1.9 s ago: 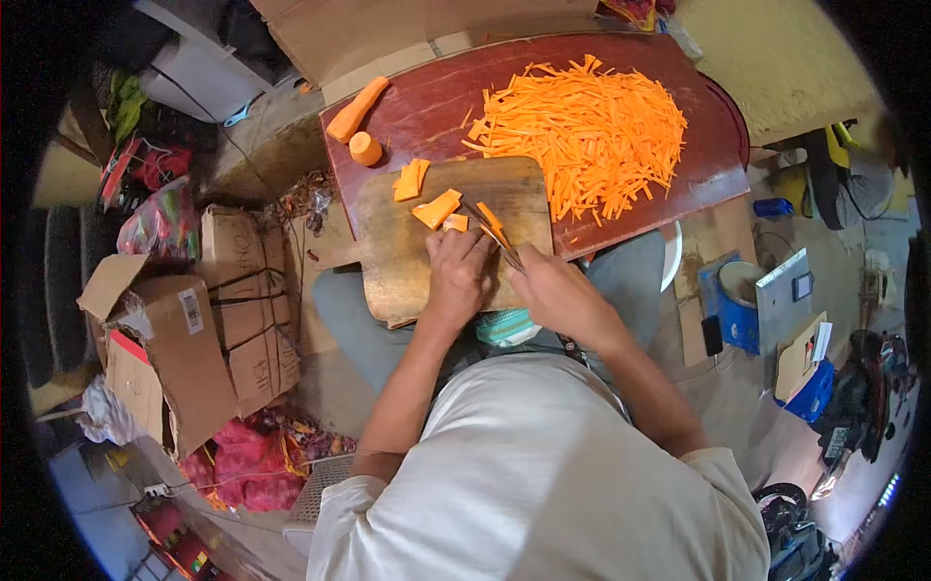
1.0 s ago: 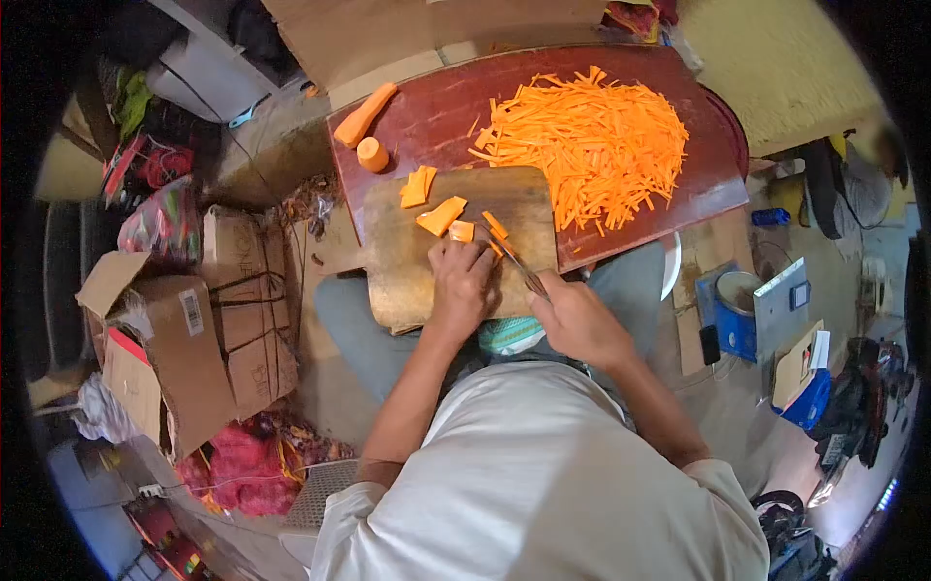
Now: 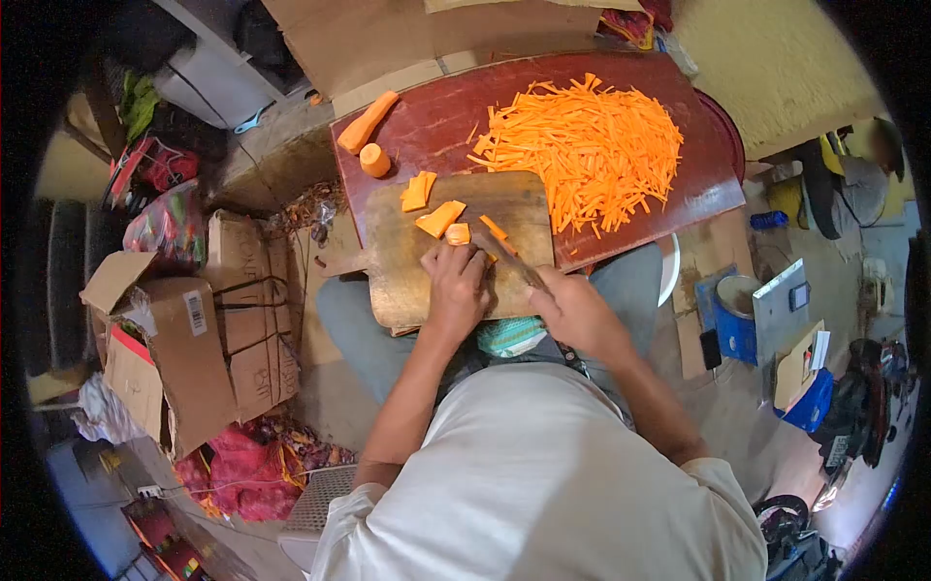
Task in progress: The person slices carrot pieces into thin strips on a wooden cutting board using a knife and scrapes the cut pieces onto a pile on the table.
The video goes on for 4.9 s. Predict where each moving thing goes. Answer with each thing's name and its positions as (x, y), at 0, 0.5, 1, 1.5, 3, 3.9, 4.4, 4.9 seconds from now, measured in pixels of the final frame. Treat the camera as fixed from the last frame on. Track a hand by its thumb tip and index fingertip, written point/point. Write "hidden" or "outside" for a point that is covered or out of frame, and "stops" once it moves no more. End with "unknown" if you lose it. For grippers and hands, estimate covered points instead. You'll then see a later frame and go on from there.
kitchen knife: (524, 270) (538, 289) (541, 226) (553, 226) (550, 276) (533, 275) (527, 277) (526, 268)
narrow carrot slice: (457, 234) (455, 211) stops
left hand: (487, 274)/(486, 254) (468, 253)/(460, 227) (467, 242)/(462, 221) (473, 243)/(473, 228) (500, 281)/(507, 257) (498, 283)/(506, 251) (496, 281)/(500, 253) (494, 285)/(499, 255)
right hand: (531, 292)/(540, 289) (559, 311)/(563, 310) (560, 250)/(565, 252) (567, 256)/(568, 248) (561, 306)/(562, 294) (545, 302)/(546, 285) (538, 306)/(540, 288) (537, 289)/(539, 274)

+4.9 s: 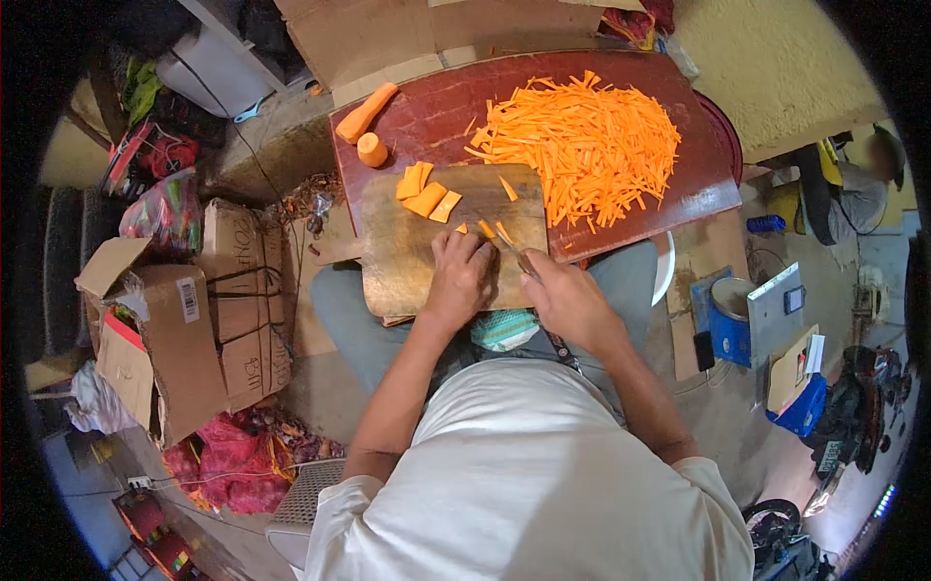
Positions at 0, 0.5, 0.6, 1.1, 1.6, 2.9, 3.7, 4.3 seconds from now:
kitchen knife: (519, 259) (529, 267) (527, 250) (537, 260) (522, 279) (502, 261) (503, 267) (504, 271)
tapered carrot slice: (463, 231) (462, 247) (465, 247) (487, 250) (487, 235) (492, 259) stops
left hand: (488, 276)/(493, 246) (470, 266)/(463, 238) (474, 265)/(465, 238) (492, 273)/(484, 253) (495, 269)/(491, 248) (481, 273)/(484, 252) (479, 281)/(484, 254) (476, 281)/(483, 255)
right hand: (530, 280)/(533, 266) (548, 293)/(546, 280) (552, 272)/(550, 257) (547, 282)/(545, 266) (532, 311)/(536, 290) (518, 293)/(526, 281) stops

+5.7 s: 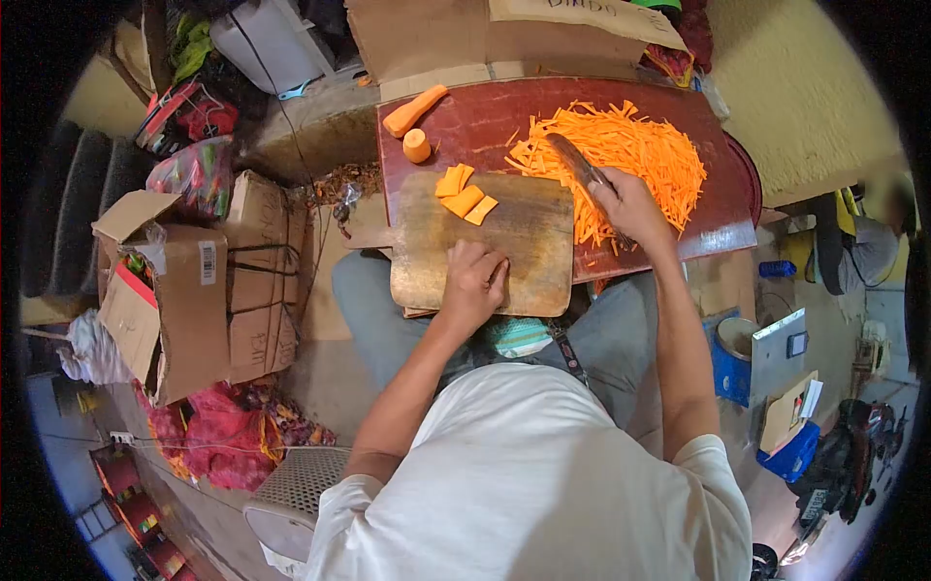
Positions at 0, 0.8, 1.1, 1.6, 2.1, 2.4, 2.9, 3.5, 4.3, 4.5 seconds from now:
kitchen knife: (580, 166) (608, 219) (603, 226) (561, 253) (555, 260) stops
narrow carrot slice: (480, 209) (480, 209) (480, 209) (483, 209) (488, 205) (482, 209) (493, 228) (507, 252) (527, 251) (528, 257)
wide carrot slab: (463, 200) (463, 200) (463, 200) hidden hidden hidden hidden (487, 252) hidden hidden
left hand: (503, 266)/(504, 256) (574, 169)/(562, 157) (582, 199)/(575, 180) (495, 184)/(492, 169) (491, 216)/(489, 200) (482, 211)/(485, 199) (478, 230)/(480, 219) (488, 267)/(490, 231) (517, 261)/(513, 232) (518, 265)/(519, 242)
right hand: (591, 185)/(594, 188) (612, 254)/(609, 228) (603, 261)/(598, 231) (576, 289)/(582, 260) (566, 296)/(577, 276) (571, 302)/(571, 269) (575, 302)/(576, 269) (572, 296)/(573, 270) (562, 297)/(557, 272) (565, 294)/(563, 272)

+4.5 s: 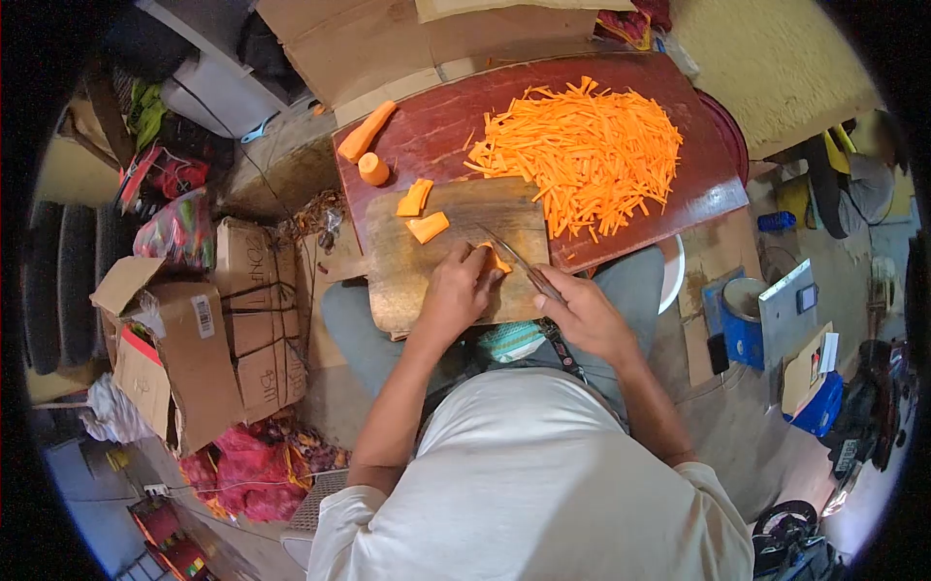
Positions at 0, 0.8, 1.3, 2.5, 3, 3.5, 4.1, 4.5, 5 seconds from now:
kitchen knife: (525, 267) (534, 267) (527, 276) (507, 270) (498, 264) (508, 277) (493, 270) (495, 271) (505, 282)
narrow carrot slice: (500, 263) (462, 251) (439, 243) stops
left hand: (490, 273)/(488, 250) (475, 284)/(488, 250) (494, 292)/(501, 259) (493, 286)/(498, 261) (487, 291)/(495, 265) (483, 295)/(492, 264) stops
right hand: (539, 298)/(535, 275) (546, 299)/(545, 272) (539, 307)/(533, 279) (520, 306)/(520, 277) (510, 293)/(506, 265) (524, 310)/(519, 281) (506, 302)/(506, 280) (508, 301)/(505, 272) (519, 309)/(514, 285)

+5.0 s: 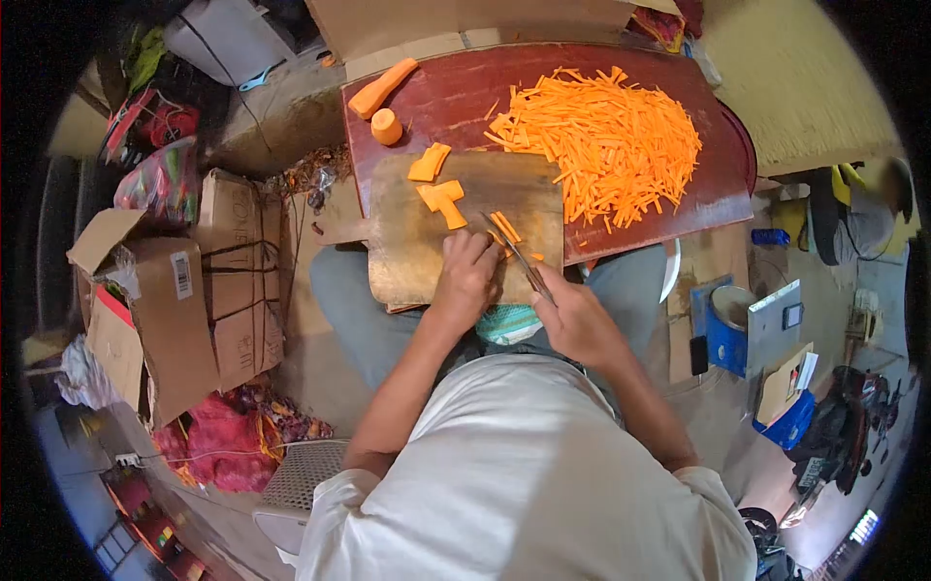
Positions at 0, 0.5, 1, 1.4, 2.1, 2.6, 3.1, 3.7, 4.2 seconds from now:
kitchen knife: (524, 263) (512, 252) (530, 276) (576, 151) (568, 196) (542, 241) (541, 265) (517, 254) (537, 272)
narrow carrot slice: (451, 214) (451, 214) (451, 214) (451, 214) (451, 214) (467, 225) (506, 236) (496, 227) (505, 238)
left hand: (492, 274)/(501, 247) (493, 274)/(502, 248) (491, 259)/(494, 243) (493, 259)/(497, 247) (443, 210)/(430, 185) (473, 240)/(458, 211) (506, 256)/(504, 236) (499, 257)/(500, 241) (504, 267)/(509, 247)
right hand: (536, 294)/(532, 268) (526, 281)/(523, 258) (548, 311)/(540, 284) (596, 179)/(592, 161) (575, 221)/(567, 203) (555, 270)/(548, 246) (551, 301)/(549, 274) (530, 289)/(529, 258) (545, 310)/(546, 277)

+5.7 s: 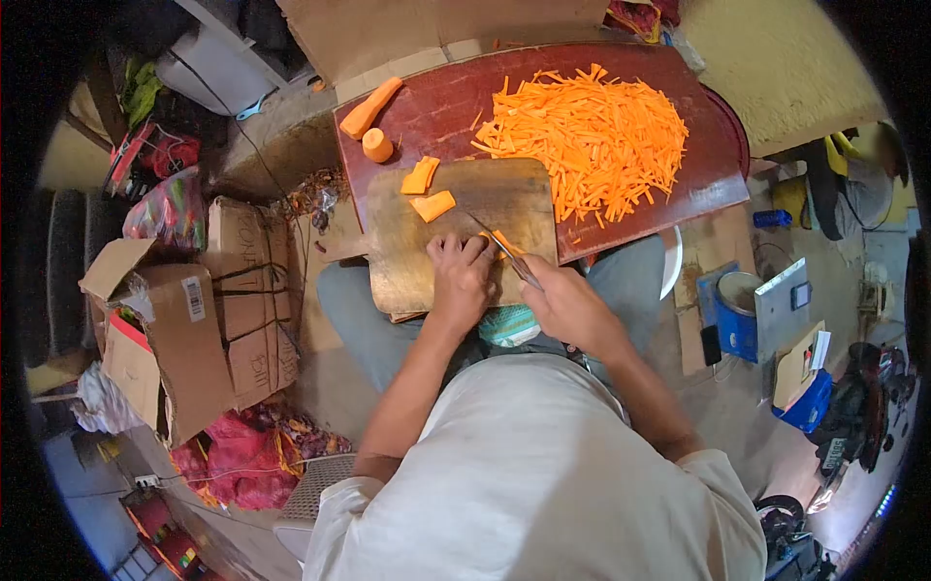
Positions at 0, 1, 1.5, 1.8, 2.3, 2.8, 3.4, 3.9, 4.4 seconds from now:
kitchen knife: (509, 254) (547, 196) (541, 248) (520, 241) (536, 272) (513, 252) (516, 257) (501, 256) (510, 259)
rectangular carrot slab: (432, 205) (438, 204) (493, 239) (499, 241) (493, 238) (492, 238) (489, 244) (490, 249) (493, 256)
left hand: (490, 273)/(496, 246) (441, 225)/(433, 199) (504, 254)/(484, 232) (511, 267)/(502, 251) (501, 270)/(504, 250) (497, 272)/(500, 247) (497, 275)/(501, 256) (490, 291)/(501, 260) (487, 288)/(495, 260)
right hand: (526, 285)/(523, 264) (574, 219)/(570, 209) (554, 277)/(549, 264) (531, 268)/(526, 258) (549, 304)/(550, 284) (527, 278)/(527, 259) (530, 288)/(532, 273) (517, 283)/(519, 266) (526, 290)/(523, 275)

